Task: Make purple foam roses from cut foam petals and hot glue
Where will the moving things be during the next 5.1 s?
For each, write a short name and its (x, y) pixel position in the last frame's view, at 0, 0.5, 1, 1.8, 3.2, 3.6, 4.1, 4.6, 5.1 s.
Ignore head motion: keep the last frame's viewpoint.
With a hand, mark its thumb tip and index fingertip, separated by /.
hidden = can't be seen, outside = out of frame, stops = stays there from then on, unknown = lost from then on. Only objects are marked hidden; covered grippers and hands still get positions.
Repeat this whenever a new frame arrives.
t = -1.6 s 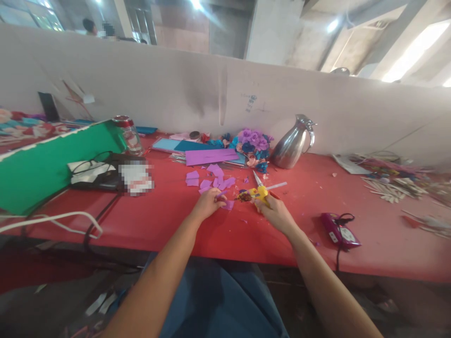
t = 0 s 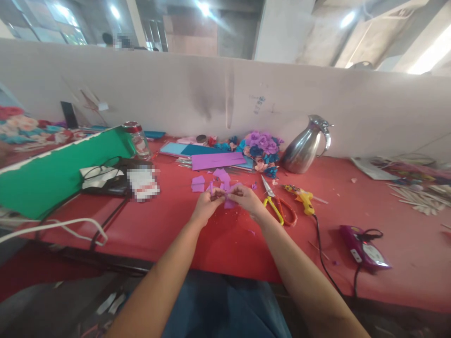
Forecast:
partly made purple foam rose: (215, 192) (218, 193) (224, 189) stops
purple foam petal: (230, 201) (239, 189) (234, 189) (232, 190) (228, 188) stops
right hand: (227, 195)/(230, 195) (241, 183)/(240, 185) (237, 184)/(237, 187) (234, 187)/(234, 190) (230, 192)/(232, 185) (234, 193)/(232, 191) (228, 196)/(229, 197) stops

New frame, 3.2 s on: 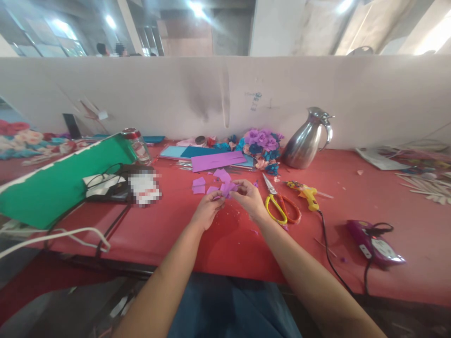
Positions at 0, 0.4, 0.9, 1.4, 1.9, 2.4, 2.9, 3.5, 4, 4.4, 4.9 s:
right hand: (231, 193)/(232, 185) (234, 193)/(232, 192) (228, 197)/(230, 197) (227, 197)/(228, 196) (226, 194)/(229, 195) (227, 193)/(229, 196) (230, 194)/(231, 195) (229, 195)/(232, 197) (229, 194)/(230, 195) stops

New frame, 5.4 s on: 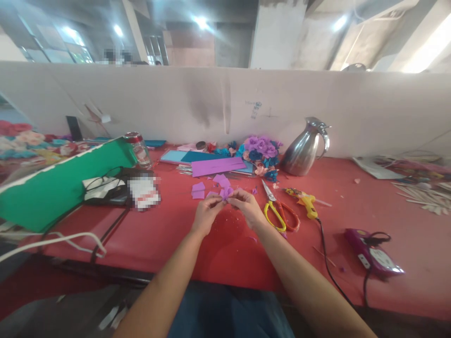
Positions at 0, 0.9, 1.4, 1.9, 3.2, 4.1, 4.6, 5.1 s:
yellow hot glue gun: (307, 201) (307, 201) (312, 197) (313, 192) (250, 209) (249, 208) (269, 203) (319, 202)
left hand: (226, 202)/(226, 203) (225, 202)/(225, 201) (221, 199)/(217, 198) (220, 201)/(217, 201) (225, 204)/(222, 202) stops
right hand: (229, 201)/(229, 200) (230, 201)/(227, 199) (291, 189)/(294, 182) (302, 196)/(309, 196) (244, 214)/(248, 221) (244, 215)/(245, 217) (265, 208)/(266, 215) (309, 195)/(317, 198)

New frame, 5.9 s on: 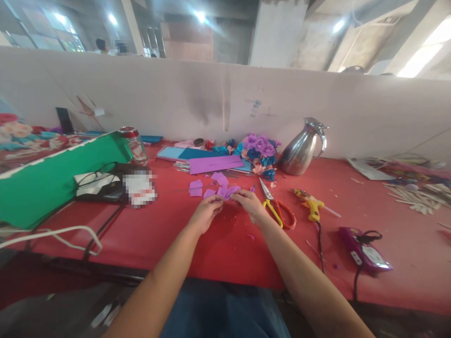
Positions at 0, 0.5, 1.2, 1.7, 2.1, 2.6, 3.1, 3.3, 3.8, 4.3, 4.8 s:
left hand: (226, 203)/(223, 201) (226, 201)/(223, 201) (226, 203)/(224, 202) (223, 201)/(222, 200) (227, 203)/(225, 201) (227, 202)/(224, 200) (227, 202)/(224, 201) (226, 202)/(224, 202) (219, 197)/(217, 195) (224, 200)/(222, 197) (228, 204)/(227, 202)
right hand: (230, 194)/(231, 200) (230, 197)/(230, 200) (228, 199)/(230, 201) (230, 201)/(228, 200) (226, 197)/(230, 198) (229, 198)/(229, 199) (227, 199)/(231, 195) (229, 198)/(231, 196) (243, 191)/(241, 193) (229, 197)/(228, 199) (228, 198)/(225, 198)

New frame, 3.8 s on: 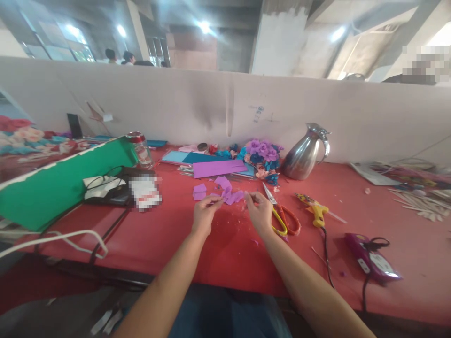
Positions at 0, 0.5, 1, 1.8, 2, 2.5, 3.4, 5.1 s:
partly made purple foam rose: (226, 194) (227, 195) (227, 195) (227, 195) (227, 195) (193, 185) (220, 189) (227, 198)
purple foam petal: (238, 196) (238, 196) (238, 196) (238, 196) (238, 196) (237, 196) (231, 197) (230, 216)
left hand: (224, 201)/(221, 199) (229, 204)/(227, 202) (232, 208)/(231, 206) (231, 208)/(230, 207) (230, 206)/(228, 206) (202, 192)/(197, 194) (221, 200)/(218, 199) (231, 209)/(230, 206)
right hand: (247, 195)/(245, 198) (234, 201)/(232, 203) (233, 202)/(229, 203) (241, 199)/(238, 208) (240, 199)/(235, 198) (236, 206)/(234, 200) (237, 197)/(233, 195) (312, 212)/(321, 212)

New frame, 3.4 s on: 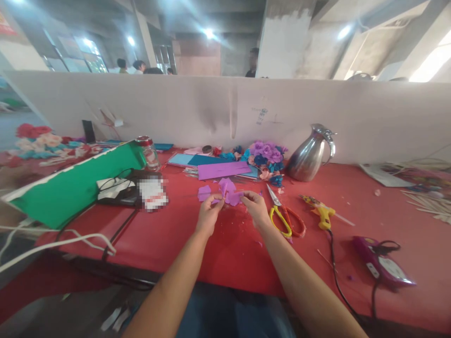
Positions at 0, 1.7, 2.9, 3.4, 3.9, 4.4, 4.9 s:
yellow hot glue gun: (324, 212) (325, 206) (262, 227) (263, 226) (265, 223) (266, 224) (259, 226)
partly made purple foam rose: (225, 191) (231, 199) (228, 201) stops
purple foam petal: (235, 198) (234, 217) stops
left hand: (226, 201)/(222, 200) (235, 210)/(234, 207) (233, 211)/(232, 212) (233, 210)/(232, 211) (233, 210)/(231, 214) stops
right hand: (241, 198)/(237, 196) (318, 214)/(327, 214) (256, 231)/(256, 233) (256, 230)/(257, 233) (259, 229)/(260, 228) (260, 230)/(261, 225) (255, 233)/(256, 231)

